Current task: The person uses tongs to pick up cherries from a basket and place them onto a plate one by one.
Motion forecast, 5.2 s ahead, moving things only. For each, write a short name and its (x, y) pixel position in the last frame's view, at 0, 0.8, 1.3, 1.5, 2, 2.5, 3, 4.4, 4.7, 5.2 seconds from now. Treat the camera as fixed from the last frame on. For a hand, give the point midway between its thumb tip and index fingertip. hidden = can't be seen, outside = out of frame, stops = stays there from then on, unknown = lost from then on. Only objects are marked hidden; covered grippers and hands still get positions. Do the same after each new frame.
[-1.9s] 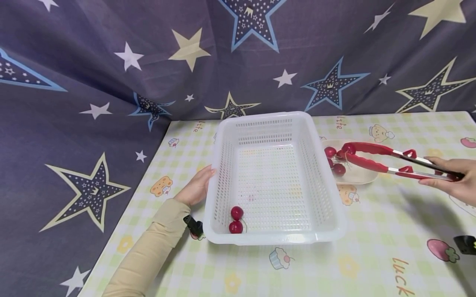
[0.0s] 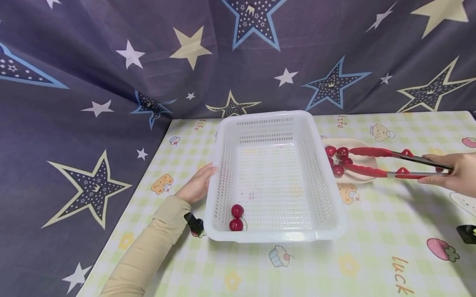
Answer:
red-tipped metal tongs: (394, 164) (399, 162) (401, 153) (394, 149) (371, 143) (334, 148) (287, 157) (263, 180) (269, 184) (269, 188)
dark red cherry: (237, 211) (237, 211) (237, 211) (237, 211) (237, 211) (237, 211) (237, 211) (237, 211) (249, 207) (242, 210)
right hand: (410, 167) (418, 166) (418, 156) (413, 154) (390, 149) (352, 148) (301, 153) (270, 177) (274, 179) (276, 182)

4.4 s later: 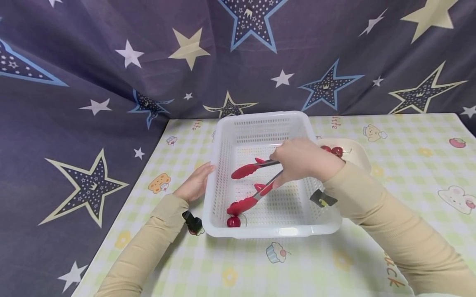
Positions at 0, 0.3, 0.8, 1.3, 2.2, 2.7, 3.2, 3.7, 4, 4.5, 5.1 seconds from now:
red-tipped metal tongs: (260, 178) (266, 182) (266, 186) (264, 189) (263, 181) (271, 173) (290, 169) (300, 166) (311, 164) (341, 156) (377, 161)
dark red cherry: (235, 208) (246, 205) (240, 208) (241, 206) (237, 194) (242, 182) (254, 174) (263, 163) (272, 156) (301, 142) (339, 146)
right hand: (267, 176) (271, 177) (273, 180) (271, 185) (274, 176) (284, 168) (300, 167) (316, 168) (327, 169) (357, 166) (390, 169)

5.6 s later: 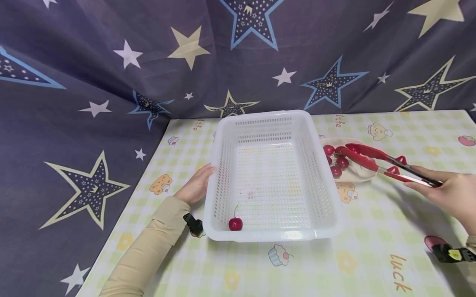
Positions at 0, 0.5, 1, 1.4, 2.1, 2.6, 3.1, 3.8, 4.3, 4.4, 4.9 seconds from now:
red-tipped metal tongs: (388, 165) (389, 165) (390, 167) (392, 166) (392, 167) (390, 164) (378, 153) (329, 153) (285, 170) (277, 172) (263, 186)
right hand: (402, 174) (400, 173) (402, 175) (404, 174) (403, 175) (402, 173) (391, 160) (341, 154) (293, 165) (285, 168) (271, 180)

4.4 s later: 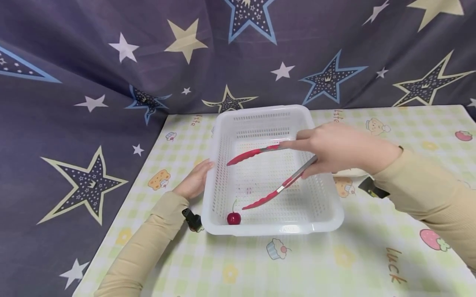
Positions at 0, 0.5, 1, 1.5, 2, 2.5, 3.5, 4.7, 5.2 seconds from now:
red-tipped metal tongs: (275, 167) (261, 181) (262, 186) (258, 190) (259, 190) (259, 193) (265, 178) (304, 163) (337, 158)
dark red cherry: (234, 219) (234, 219) (234, 219) (233, 215) (233, 215) (236, 206) (235, 190) (261, 165) (291, 153)
right hand: (283, 163) (269, 176) (269, 180) (265, 186) (264, 186) (266, 190) (274, 174) (317, 166) (354, 164)

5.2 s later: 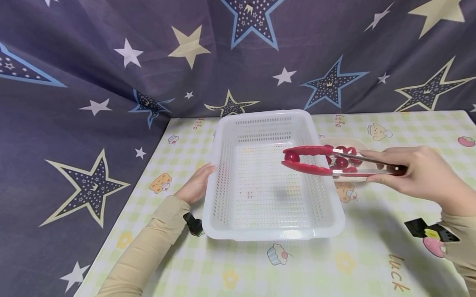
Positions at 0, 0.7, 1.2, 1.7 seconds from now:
red-tipped metal tongs: (338, 163) (384, 167) (393, 174) hidden
dark red cherry: (292, 158) (339, 156) (350, 164) hidden
right hand: (356, 169) (399, 170) (404, 180) unknown

